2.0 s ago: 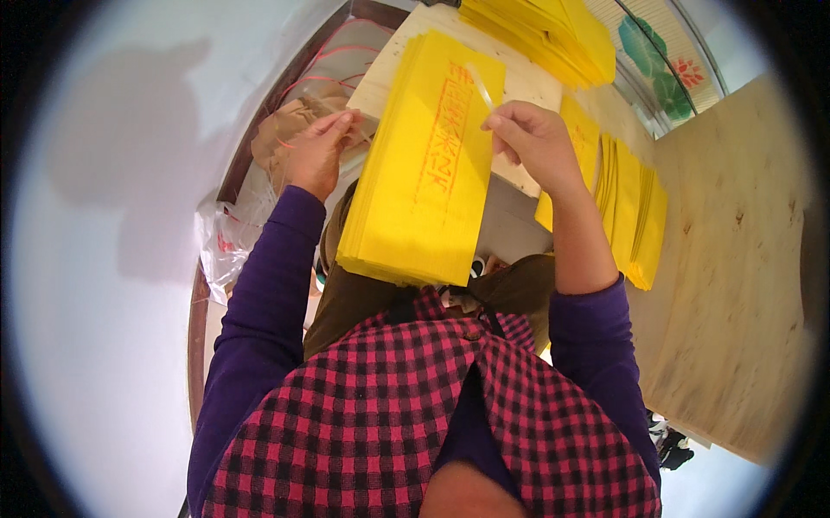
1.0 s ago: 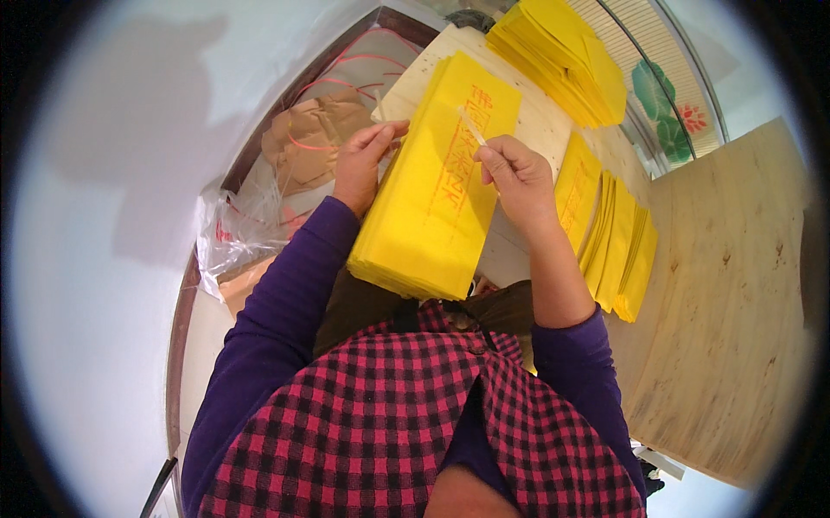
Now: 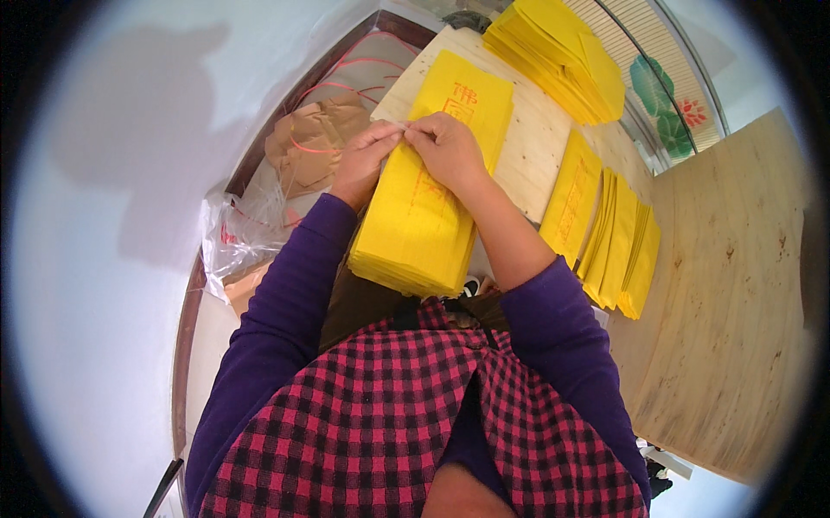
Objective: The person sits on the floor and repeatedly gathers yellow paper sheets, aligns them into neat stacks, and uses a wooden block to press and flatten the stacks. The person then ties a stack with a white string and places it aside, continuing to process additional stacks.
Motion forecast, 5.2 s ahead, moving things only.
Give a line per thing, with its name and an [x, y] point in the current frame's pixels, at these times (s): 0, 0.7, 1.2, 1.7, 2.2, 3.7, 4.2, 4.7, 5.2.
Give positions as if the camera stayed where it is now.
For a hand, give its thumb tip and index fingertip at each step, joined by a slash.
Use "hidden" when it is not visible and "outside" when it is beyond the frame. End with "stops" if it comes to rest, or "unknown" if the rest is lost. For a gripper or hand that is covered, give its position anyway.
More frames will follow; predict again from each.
left hand: [396, 132]/[408, 132] [394, 127]/[406, 134] [391, 123]/[401, 132] [387, 127]/[391, 125] [391, 131]/[392, 122] [371, 146]/[373, 148] [370, 119]/[373, 123] [380, 113]/[379, 118] [405, 122]/[413, 126]
right hand: [409, 133]/[408, 131] [409, 126]/[424, 130] [406, 122]/[410, 120] [407, 134]/[403, 131] [411, 128]/[407, 123] [438, 134]/[439, 136] [417, 131]/[422, 137] [417, 133]/[424, 136] [407, 123]/[407, 135]

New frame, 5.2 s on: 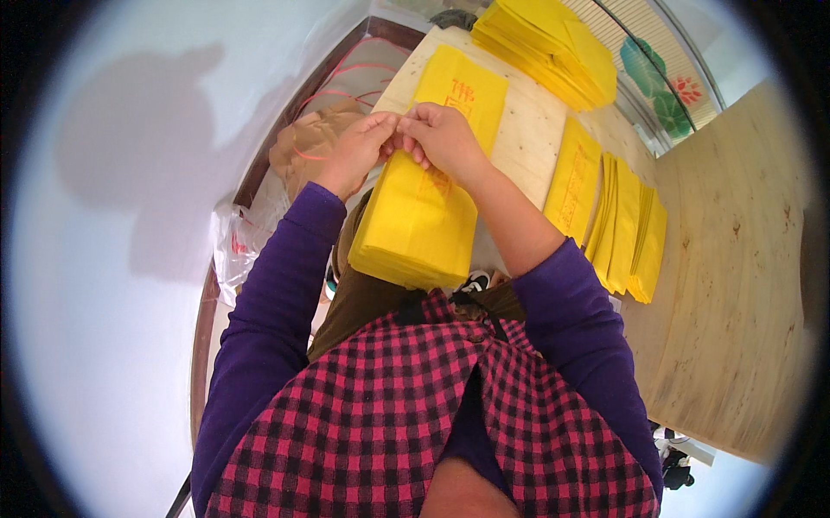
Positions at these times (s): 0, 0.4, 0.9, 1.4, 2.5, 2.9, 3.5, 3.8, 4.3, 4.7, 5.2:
thick bundle of yellow paper with red print: [428, 171] [428, 171] [428, 171] [428, 171] [428, 171] [428, 171] [428, 171] [431, 167] [466, 164] [653, 292] [636, 394]
white string: [397, 122] [406, 132] [407, 126] [400, 132] [400, 136] [400, 138] [408, 147] [420, 149] [438, 140] [621, 222] [637, 358]
left hand: [399, 122]/[408, 126] [407, 144]/[407, 138] [409, 133]/[407, 132] [397, 127]/[399, 137] [396, 137]/[396, 132] [394, 137]/[394, 133] [373, 146]/[376, 135] [387, 148]/[402, 147] [421, 153]/[426, 129] [666, 316]/[673, 228] [662, 430]/[695, 361]
right hand: [401, 123]/[403, 134] [407, 113]/[408, 124] [414, 113]/[407, 118] [405, 132]/[407, 134] [408, 132]/[406, 130] [409, 134]/[410, 133] [454, 143]/[461, 130] [479, 177]/[467, 180] [501, 180]/[475, 165] [648, 327]/[653, 270] [632, 425]/[644, 389]

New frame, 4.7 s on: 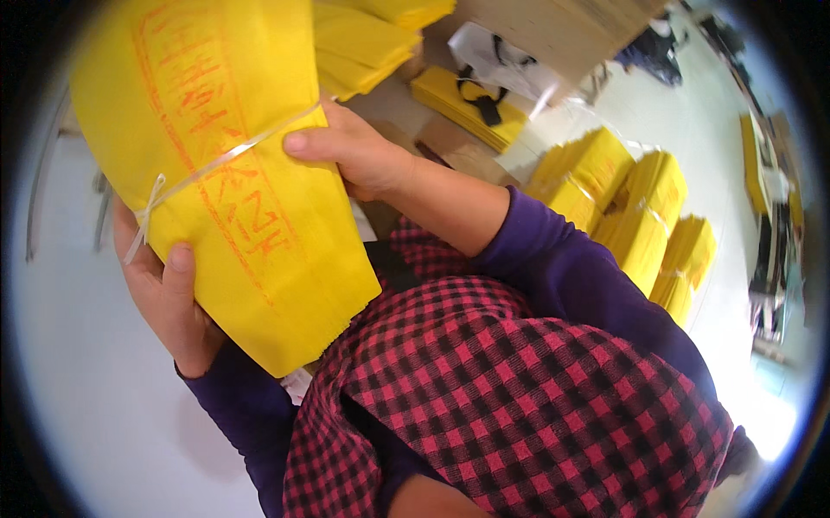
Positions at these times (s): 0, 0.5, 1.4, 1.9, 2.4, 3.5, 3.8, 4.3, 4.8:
thick bundle of yellow paper with red print: [220, 168] [488, 97] [626, 175] [624, 184] [600, 181] [593, 181] [593, 181] [605, 182] [597, 145]
white string: [201, 172] [479, 67] [647, 157] [623, 161] [592, 155] [577, 161] stops
left hand: [183, 234]/[149, 166] [528, 118]/outside [367, 131]/[350, 88] [333, 158]/[330, 129] [330, 177]/[327, 149] [333, 188]/[334, 163] [336, 190]/[336, 166] [337, 196]/[337, 177] [332, 202]/[333, 182]
right hand: [286, 146]/[259, 98] [567, 117]/[523, 64] [659, 194]/[640, 176] [646, 204]/[636, 198] [620, 193]/[610, 192] [610, 189]/[618, 175] [541, 163]/[549, 152] [564, 173]/[577, 166] [556, 168]/[569, 164]

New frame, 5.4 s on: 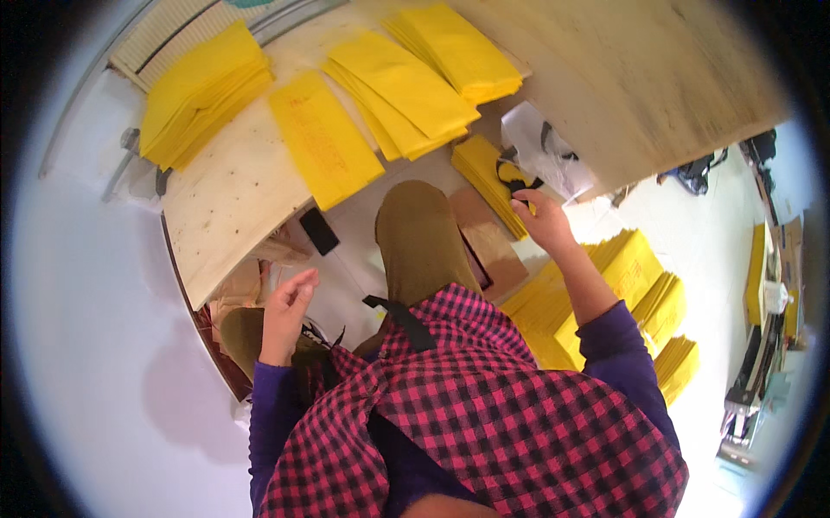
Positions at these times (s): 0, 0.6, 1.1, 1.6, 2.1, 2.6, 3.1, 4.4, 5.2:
loose stack of plain yellow paper: [399, 95] [396, 95] [398, 94] [402, 114] [420, 144] [438, 163] [347, 185] [281, 262] [274, 268]
left hand: [310, 286]/[313, 271] [318, 211]/[323, 213] [306, 209]/[314, 216] [365, 129]/[380, 134] [392, 147]/[397, 140] [409, 168]/[410, 136] [323, 209]/[317, 167] [254, 288]/[278, 275] [281, 296]/[271, 276]
right hand: [514, 202]/[519, 196] [449, 122]/[436, 132] [432, 122]/[434, 122] [437, 149]/[434, 145] [467, 217]/[441, 201] [548, 152]/[478, 160] [390, 113]/[368, 110] [310, 227]/[305, 245] [302, 247]/[306, 247]

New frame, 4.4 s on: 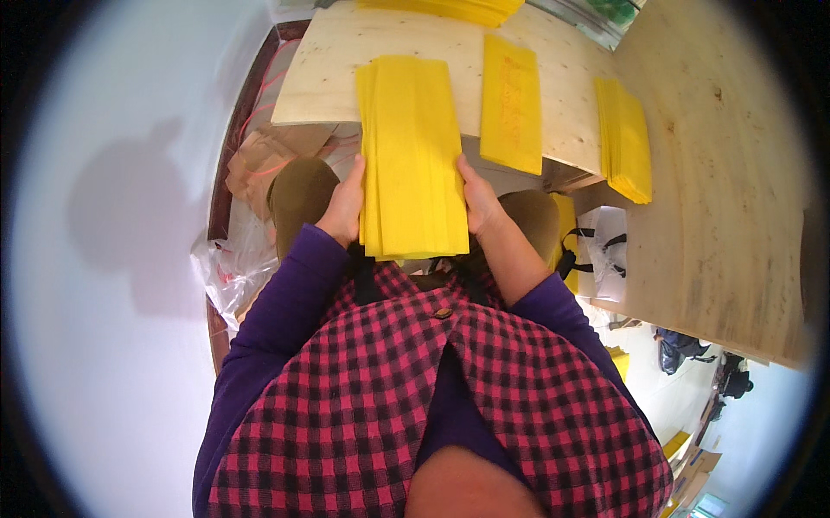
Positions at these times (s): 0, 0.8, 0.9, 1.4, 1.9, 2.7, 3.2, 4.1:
loose stack of plain yellow paper: [411, 158] [412, 159] [413, 155] [436, 89] [422, 117] stops
thin stack of yellow paper with red print: [511, 105] [511, 105] [511, 105] [511, 105] [511, 105] [513, 107] [527, 113] [559, 116]
left hand: [362, 155]/[387, 164] [401, 185]/[397, 161] [401, 184]/[395, 157] [412, 130]/[400, 95] [404, 134]/[401, 117] [394, 138]/[395, 122] stops
right hand: [457, 156]/[431, 163] [443, 164]/[434, 166] [445, 164]/[439, 160] [467, 115]/[468, 102] [443, 126]/[442, 126] [501, 152]/[492, 148] [522, 161]/[516, 158] [567, 162]/[566, 159]

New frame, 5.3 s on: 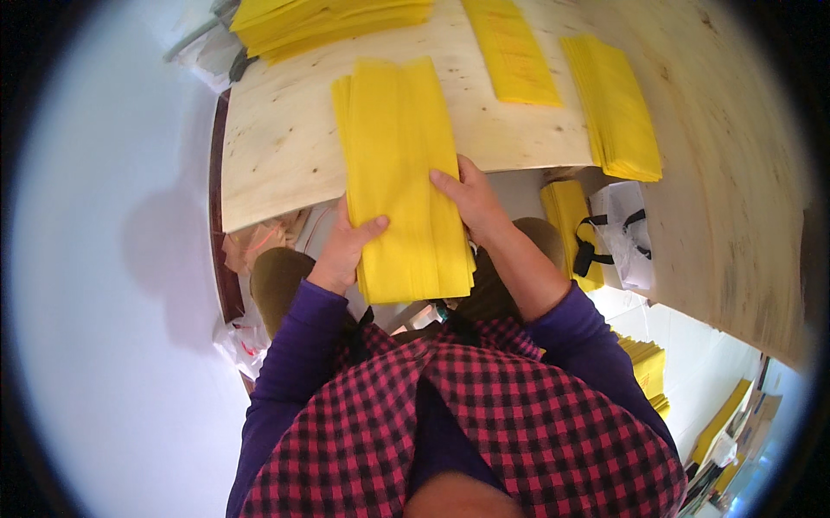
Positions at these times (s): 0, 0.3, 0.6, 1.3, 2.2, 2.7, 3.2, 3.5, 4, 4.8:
loose stack of plain yellow paper: [403, 181] [419, 107] [430, 119] stops
dark red wooden stamp block: hidden hidden hidden hidden [500, 278] [498, 278] [532, 265] [619, 212] [485, 89] [450, 118]
left hand: [387, 218]/[373, 182] [395, 154]/[382, 120] [402, 144]/[381, 118] [378, 155]/[359, 127] [219, 279]/[216, 279] [212, 284]/[211, 285] [229, 285]/[231, 282] [262, 257]/[262, 247] [401, 215]/[403, 188] [401, 208]/[401, 189]
right hand: [431, 169]/[430, 158] [450, 110]/[446, 93] [450, 115]/[451, 112] [588, 214]/[584, 209] [503, 276]/[500, 281] [497, 282]/[495, 281] [532, 268]/[540, 269] [618, 218]/[628, 222] [489, 64]/[503, 67] [441, 97]/[457, 92]

